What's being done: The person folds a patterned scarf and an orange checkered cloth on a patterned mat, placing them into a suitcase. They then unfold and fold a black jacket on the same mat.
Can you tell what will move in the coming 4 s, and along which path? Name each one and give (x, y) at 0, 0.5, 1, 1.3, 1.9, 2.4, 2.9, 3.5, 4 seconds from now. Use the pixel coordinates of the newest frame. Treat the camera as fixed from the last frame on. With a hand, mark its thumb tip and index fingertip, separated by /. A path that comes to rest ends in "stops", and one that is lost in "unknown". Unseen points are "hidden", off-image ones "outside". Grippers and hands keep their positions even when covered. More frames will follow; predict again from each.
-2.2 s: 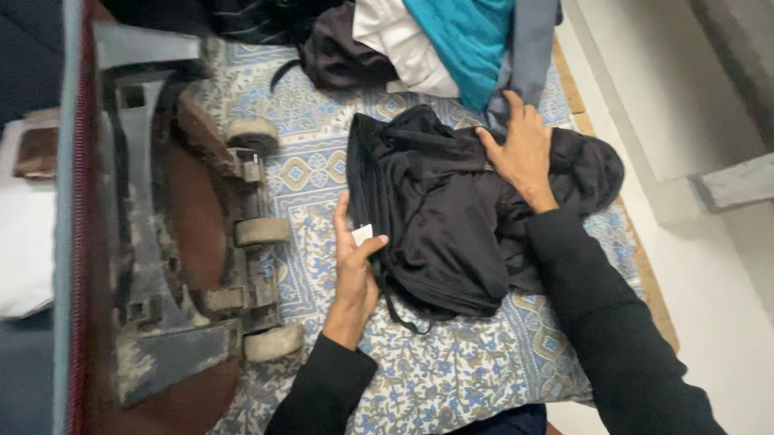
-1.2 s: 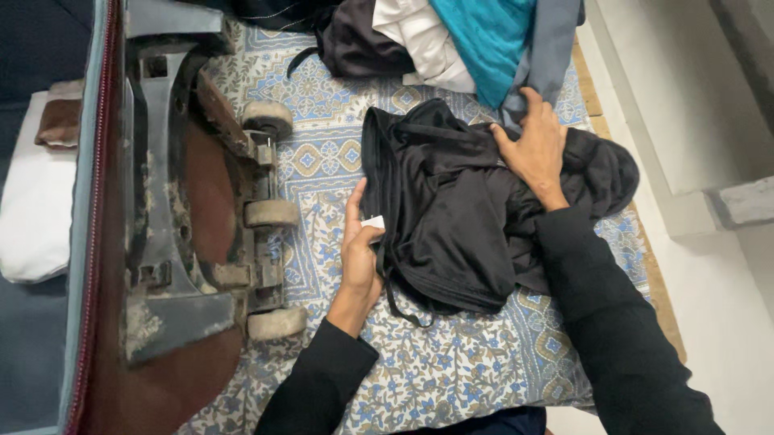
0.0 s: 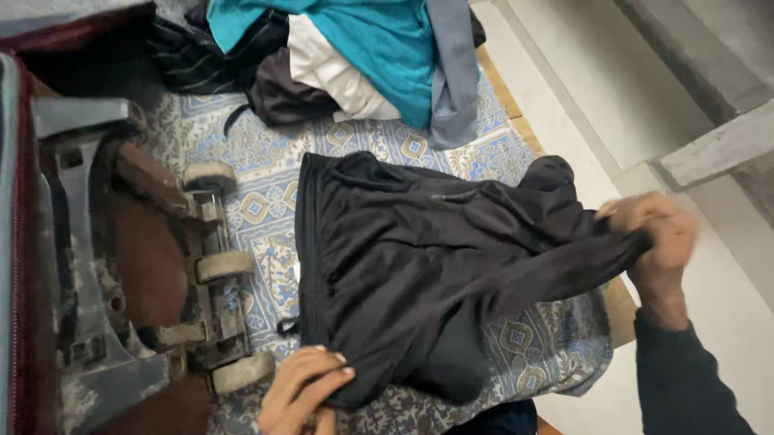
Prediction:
black track pants: (435, 266) (433, 293) (435, 281) (435, 274) (437, 282) (425, 281) (430, 279) (421, 257) (419, 244)
left hand: (334, 399)/(346, 362) (358, 229)/(367, 196) (372, 208)/(354, 200) (364, 191)/(340, 195) (357, 198)/(348, 185) (353, 188)/(344, 170) (347, 192)/(327, 159) (320, 148)/(299, 133) (307, 145)/(280, 127)
right hand: (638, 215)/(623, 235) (479, 216)/(480, 190) (500, 167)/(501, 167) (511, 165)/(516, 182) (442, 179)/(448, 158) (406, 191)/(408, 171) (407, 188)/(406, 158) (449, 136)/(463, 131) (412, 126)/(426, 118)

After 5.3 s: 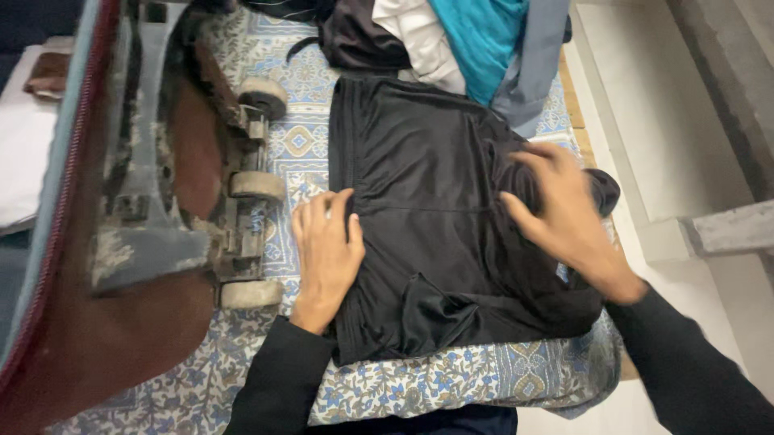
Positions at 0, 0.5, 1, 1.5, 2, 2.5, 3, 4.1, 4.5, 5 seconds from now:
black track pants: (460, 220) (455, 222) (457, 213) (454, 231) (450, 244) (448, 246) (454, 234) (451, 238) (453, 234) (459, 239)
left hand: (353, 218)/(346, 190) (348, 221)/(349, 197) (421, 313)/(398, 247) (422, 344)/(403, 276) (537, 242)/(539, 189) (521, 245)/(518, 203) (528, 230)/(520, 184) (525, 228)/(517, 185) (524, 229)/(520, 185) (531, 243)/(530, 193)
right hand: (510, 204)/(521, 160) (330, 128)/(324, 93) (330, 131)/(326, 97) (492, 257)/(510, 205) (580, 337)/(591, 315) (550, 287)/(582, 240) (763, 189)/outside (653, 334)/(644, 320) (612, 203)/(612, 191) (624, 144)/(627, 134)

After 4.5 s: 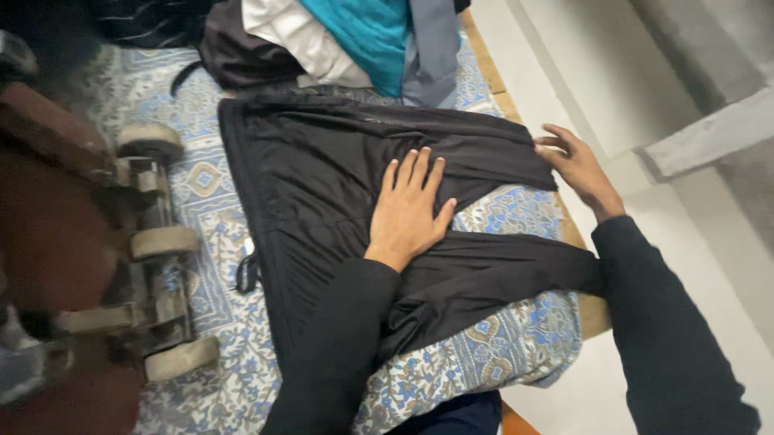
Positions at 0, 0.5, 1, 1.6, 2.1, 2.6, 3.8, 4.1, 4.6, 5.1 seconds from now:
black track pants: (393, 220) (400, 223) (387, 224) (405, 227) (416, 237) (413, 251) (400, 242) (403, 252) (404, 231) (403, 234)
left hand: (453, 202)/(438, 157) (463, 215)/(449, 163) (470, 260)/(475, 215) (363, 395)/(371, 357) (321, 411)/(326, 390) outside/(286, 417) (312, 370)/(274, 315) (336, 336)/(305, 279) (341, 130)/(320, 97) (346, 140)/(315, 92)
right hand: (546, 145)/(544, 132) (545, 81)/(545, 69) (385, 135)/(379, 92) (522, 297)/(534, 259) (579, 347)/(579, 328) (541, 357)/(542, 338) (232, 195)/(226, 137) (308, 161)/(302, 119) (383, 131)/(391, 98) (374, 136)/(386, 92)

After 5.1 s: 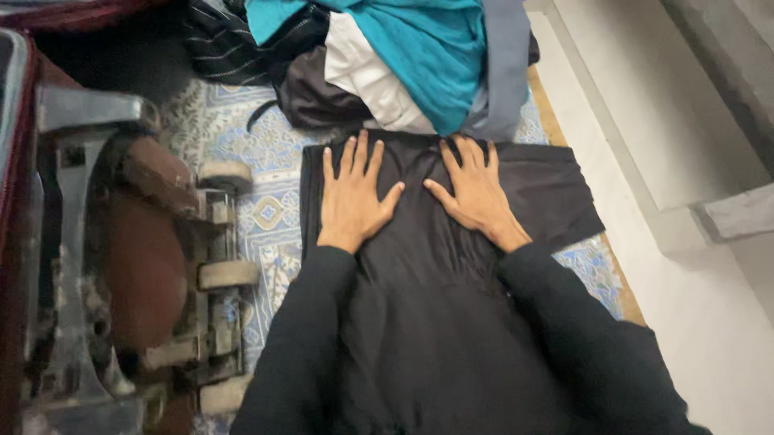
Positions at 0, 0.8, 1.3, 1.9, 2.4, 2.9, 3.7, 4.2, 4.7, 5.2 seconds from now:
black track pants: (447, 284) (456, 290) (452, 294) (453, 297) (447, 296) (454, 300) (454, 298) (456, 300) (450, 304) (443, 307)
left hand: (401, 186)/(377, 139) (474, 256)/(461, 203) (473, 261)/(462, 207) (475, 260)/(461, 207) (473, 257)/(461, 205) (474, 259)/(462, 206) (474, 259)/(460, 206) (470, 255)/(460, 203) (493, 316)/(502, 265) (486, 312)/(497, 295)
right hand: (428, 184)/(444, 142) (531, 225)/(545, 181) (479, 166)/(479, 134) (492, 218)/(498, 170) (527, 279)/(528, 261) (518, 292)/(510, 281) (517, 279)/(515, 276) (518, 303)/(517, 266) (513, 318)/(515, 280) (506, 320)/(507, 298)

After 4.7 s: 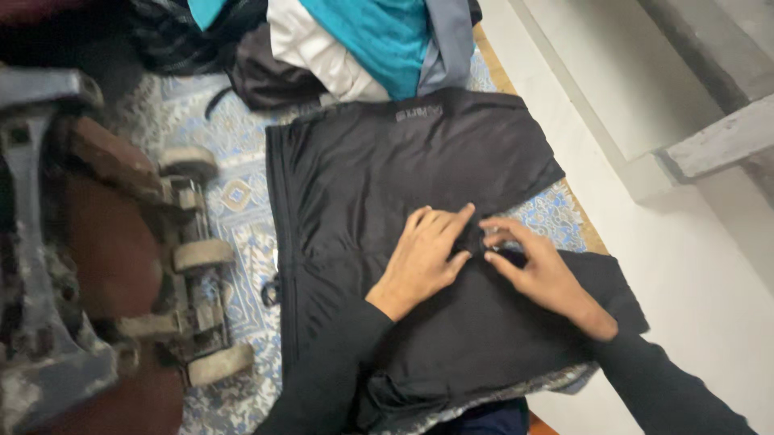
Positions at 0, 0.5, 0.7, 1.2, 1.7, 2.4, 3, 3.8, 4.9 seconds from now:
black track pants: (429, 256) (424, 262) (427, 267) (428, 238) (443, 230) (435, 235) (421, 240) (422, 258) (425, 253)
left hand: (467, 257)/(469, 208) (461, 256)/(470, 238) (466, 264)/(470, 240) (466, 310)/(480, 282) unknown
right hand: (487, 258)/(484, 222) (482, 263)/(481, 242) (480, 269)/(480, 247) (495, 307)/(498, 297) (555, 295)/(556, 272) (587, 258)/(566, 255) (601, 229)/(596, 242) (582, 224)/(563, 236) (426, 272)/(428, 226)

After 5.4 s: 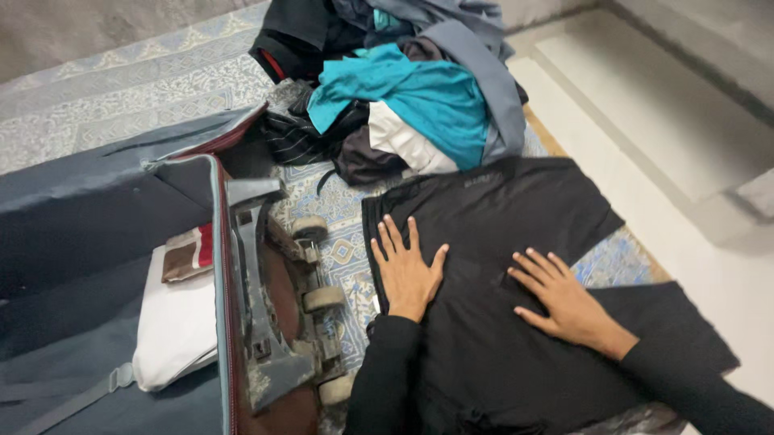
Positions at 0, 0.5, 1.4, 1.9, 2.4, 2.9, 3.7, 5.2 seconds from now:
black track pants: (496, 296) (496, 296) (481, 305) (476, 306) (495, 306) (500, 294) (540, 341) (539, 346)
left hand: (445, 246)/(408, 216) (454, 252)/(424, 217) (654, 284)/(629, 241) (635, 282)/(621, 245) (600, 246)/(609, 222) (392, 210)/(398, 185) (417, 373)/(422, 348) (445, 313)/(427, 284)
right hand: (518, 312)/(512, 269) (526, 314)/(520, 275) (584, 173)/(583, 172) (574, 158)/(572, 158) (552, 169)/(559, 151) (571, 168)/(585, 160) (735, 342)/(724, 320) (547, 312)/(542, 265)

